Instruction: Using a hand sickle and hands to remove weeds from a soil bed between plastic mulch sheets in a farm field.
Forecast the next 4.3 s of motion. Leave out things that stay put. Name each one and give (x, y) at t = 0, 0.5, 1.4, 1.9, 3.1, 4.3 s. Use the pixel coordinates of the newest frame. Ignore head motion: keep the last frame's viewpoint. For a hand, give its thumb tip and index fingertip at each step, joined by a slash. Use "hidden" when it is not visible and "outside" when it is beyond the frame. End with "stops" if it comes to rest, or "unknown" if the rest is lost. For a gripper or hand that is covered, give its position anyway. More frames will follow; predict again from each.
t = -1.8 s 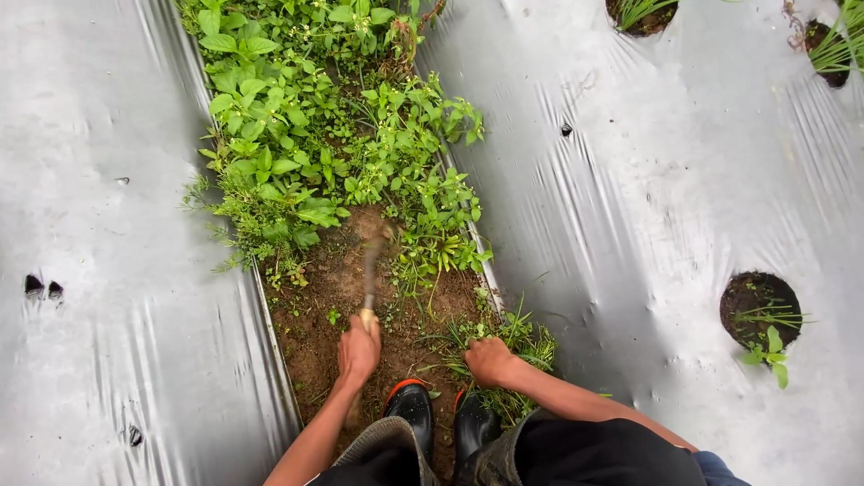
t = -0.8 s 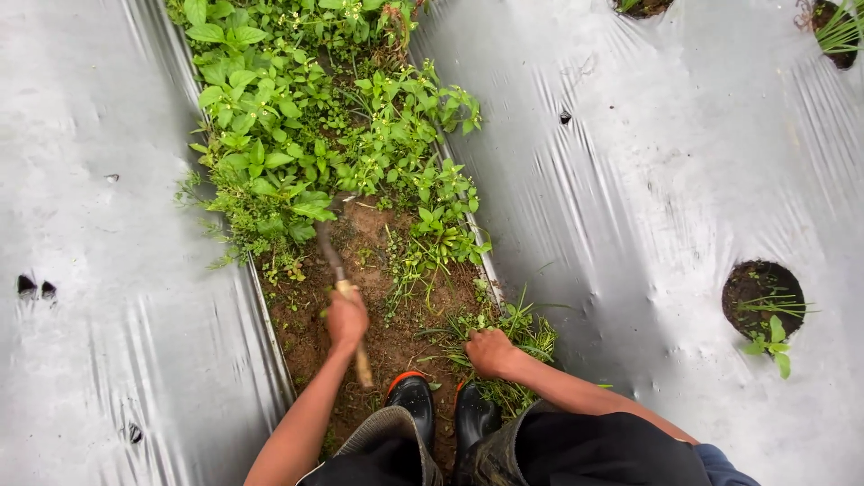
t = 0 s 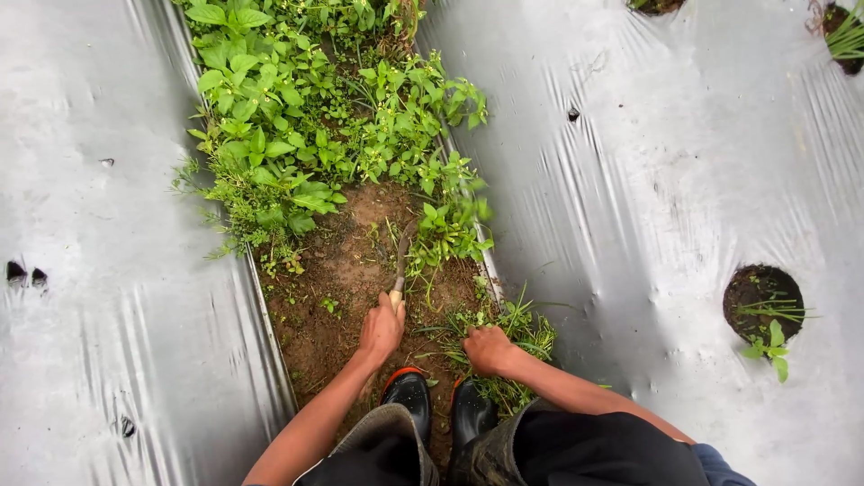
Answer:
hand sickle with wooden handle: (398, 285) (352, 274) (390, 293) (337, 268) (387, 281) (341, 264)
left hand: (405, 306)/(394, 310) (362, 292)/(357, 299) (395, 312)/(387, 318) (355, 283)/(349, 290) (393, 302)/(381, 309) (355, 283)/(345, 291)

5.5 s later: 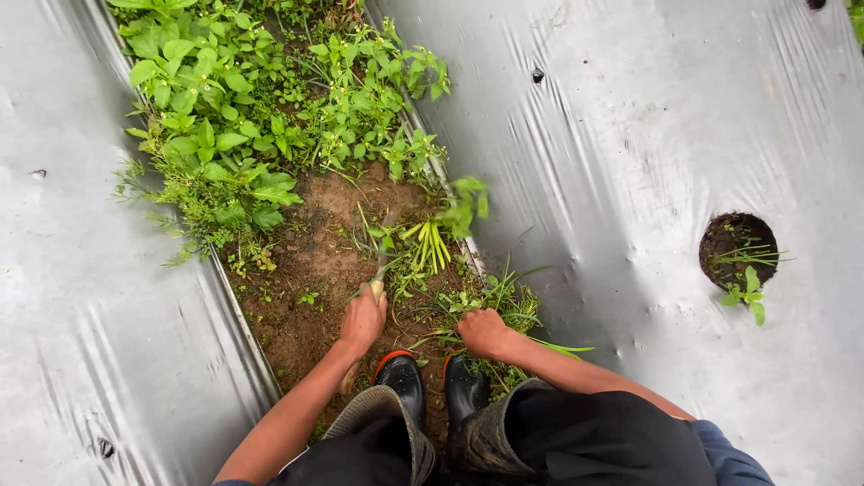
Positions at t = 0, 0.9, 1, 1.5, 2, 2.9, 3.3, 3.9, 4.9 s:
hand sickle with wooden handle: (378, 277) (383, 306) (368, 292) (362, 291) (301, 288) (304, 280) (322, 296) (333, 295) (367, 269)
bunch of cut grass and weeds: (499, 324) (501, 324) (501, 325) (500, 325) (499, 325) (502, 321) (491, 343) stops
leafy weed clump with pale stalks: (443, 229) (446, 249) (454, 242) stops
left hand: (387, 298)/(370, 293) (384, 329)/(372, 332) (370, 313)/(362, 319) (366, 313)/(359, 319) (318, 303)/(313, 308) (323, 297)/(317, 303) (339, 314)/(337, 317) (353, 314)/(344, 318) (380, 293)/(370, 298)
right hand: (474, 336)/(472, 334) (472, 337)/(474, 336) (473, 338)/(475, 336) (472, 339)/(474, 337) (472, 339)/(474, 338) (468, 339)/(473, 336) (440, 280)/(441, 278) (479, 283)/(484, 278) (482, 298)/(484, 300)

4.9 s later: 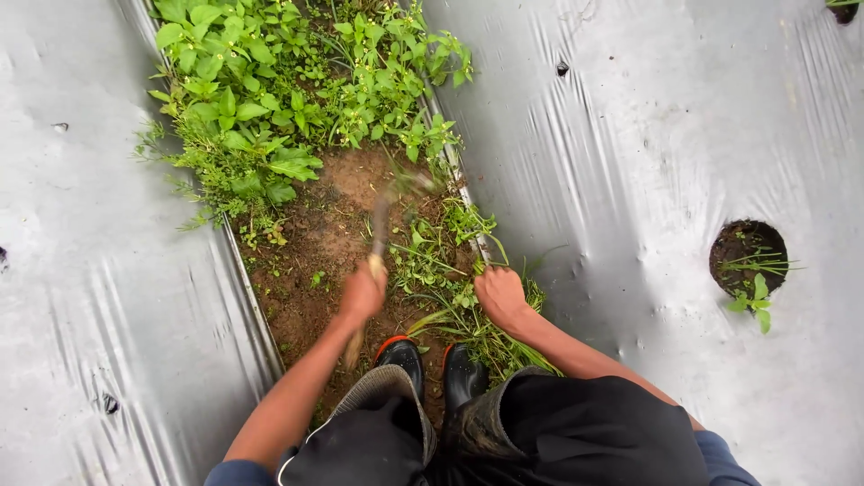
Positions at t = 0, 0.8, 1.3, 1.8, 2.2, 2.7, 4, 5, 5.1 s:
hand sickle with wooden handle: (377, 250) (341, 260) (400, 303) (389, 299) (336, 261) (365, 242) (368, 289) (337, 271) (361, 278)
bunch of cut grass and weeds: (493, 331) (477, 306) (490, 310) (495, 306) (499, 299) stops
leafy weed clump with pale stalks: (471, 232) (489, 259) (518, 288) stops
left hand: (388, 274)/(377, 279) (346, 277)/(347, 287) (403, 318)/(389, 327) (391, 315)/(382, 334) (347, 271)/(350, 279) (372, 252)/(377, 267) (379, 304)/(373, 312) (353, 284)/(352, 291) (378, 296)/(369, 303)
right hand: (488, 288)/(490, 290) (441, 274)/(427, 244) (474, 301)/(479, 292) (451, 306)/(464, 299) (451, 311)/(460, 301) (454, 303)/(472, 300) (455, 296)/(469, 298) stops

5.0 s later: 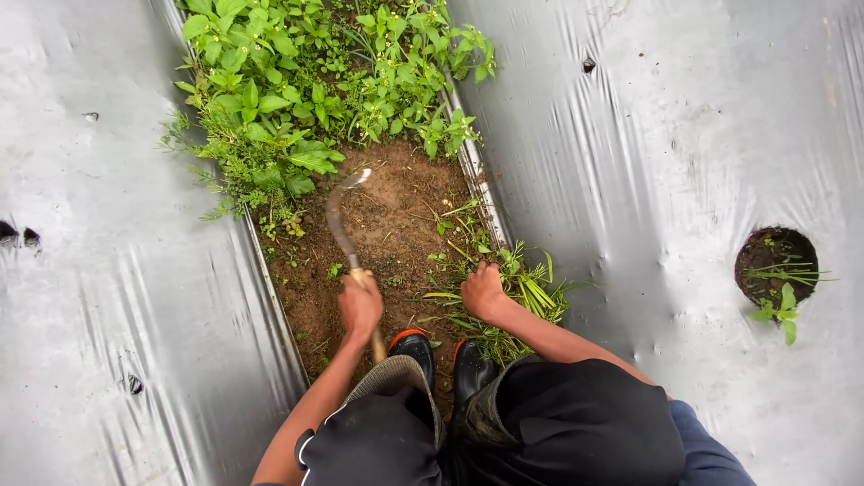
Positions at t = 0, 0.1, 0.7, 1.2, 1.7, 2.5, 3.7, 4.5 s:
hand sickle with wooden handle: (354, 263) (376, 271) (395, 277) (360, 256) (357, 256) (373, 262) (391, 271) (402, 294)
left hand: (369, 277)/(367, 284) (393, 290)/(384, 296) (401, 294)/(392, 302) (375, 271)/(368, 275) (373, 272)/(369, 281) (387, 288)/(377, 285) (403, 290)/(393, 296) (406, 315)/(391, 319)

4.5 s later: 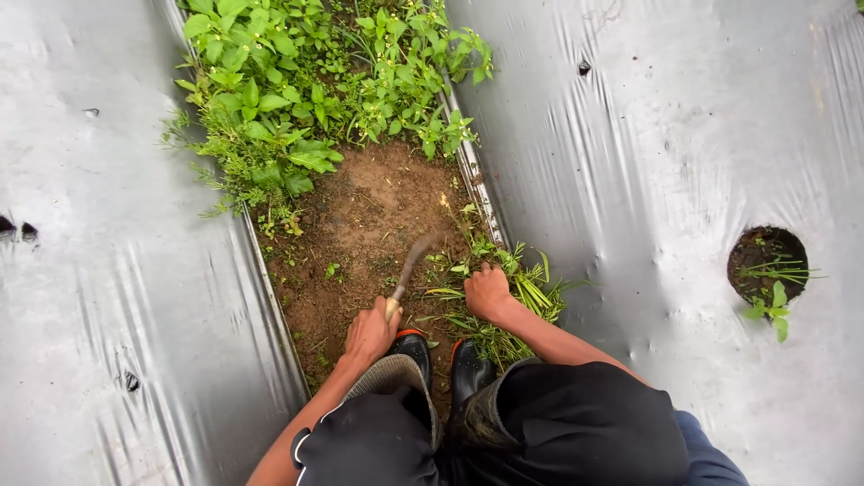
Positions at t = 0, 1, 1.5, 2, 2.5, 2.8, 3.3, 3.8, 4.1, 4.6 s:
hand sickle with wooden handle: (398, 293) (169, 297) (111, 306) stops
bunch of cut grass and weeds: (513, 294) (452, 293) stops
left hand: (402, 314)/(387, 319) (201, 316)/(186, 322) (153, 317)/(144, 325) stops
right hand: (471, 290)/(482, 295) (270, 242)/(279, 216) (320, 239)/(324, 238) (259, 232)/(257, 228) (352, 225)/(355, 224) (274, 278)/(284, 254) (317, 277)/(336, 268) (320, 232)/(320, 226) (245, 238)/(269, 216) (255, 230)/(227, 224)

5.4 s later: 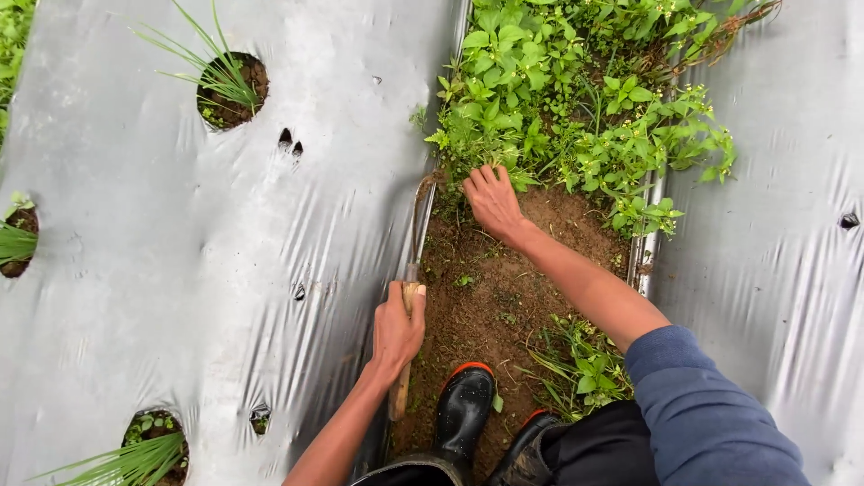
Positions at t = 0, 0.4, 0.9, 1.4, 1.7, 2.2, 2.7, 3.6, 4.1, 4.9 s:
hand sickle with wooden handle: (412, 273) (406, 253) (391, 257) (414, 244) (425, 231) (427, 254) (430, 265) (432, 255) (441, 231) (439, 265)
feathery green weed: (470, 155) (474, 166) (471, 154) (479, 166) (483, 166) (487, 173) (490, 180) (500, 181) (499, 188) (521, 219)
left hand: (416, 291)/(410, 289) (412, 270)/(409, 273) (399, 272)/(398, 273) (418, 258)/(417, 261) (435, 245)/(422, 254) (435, 268)/(416, 270) (437, 278)/(419, 279) (442, 272)/(441, 278) (445, 245)/(438, 254) (448, 279)/(444, 293)
right hand: (470, 187)/(472, 189) (473, 222)/(481, 220) (469, 184)/(442, 146) (469, 177)/(466, 152) (469, 175)/(473, 173) (476, 184)/(474, 183) (477, 198)/(475, 198) (503, 225)/(495, 221) (497, 190)/(493, 187) (511, 242)/(515, 242)

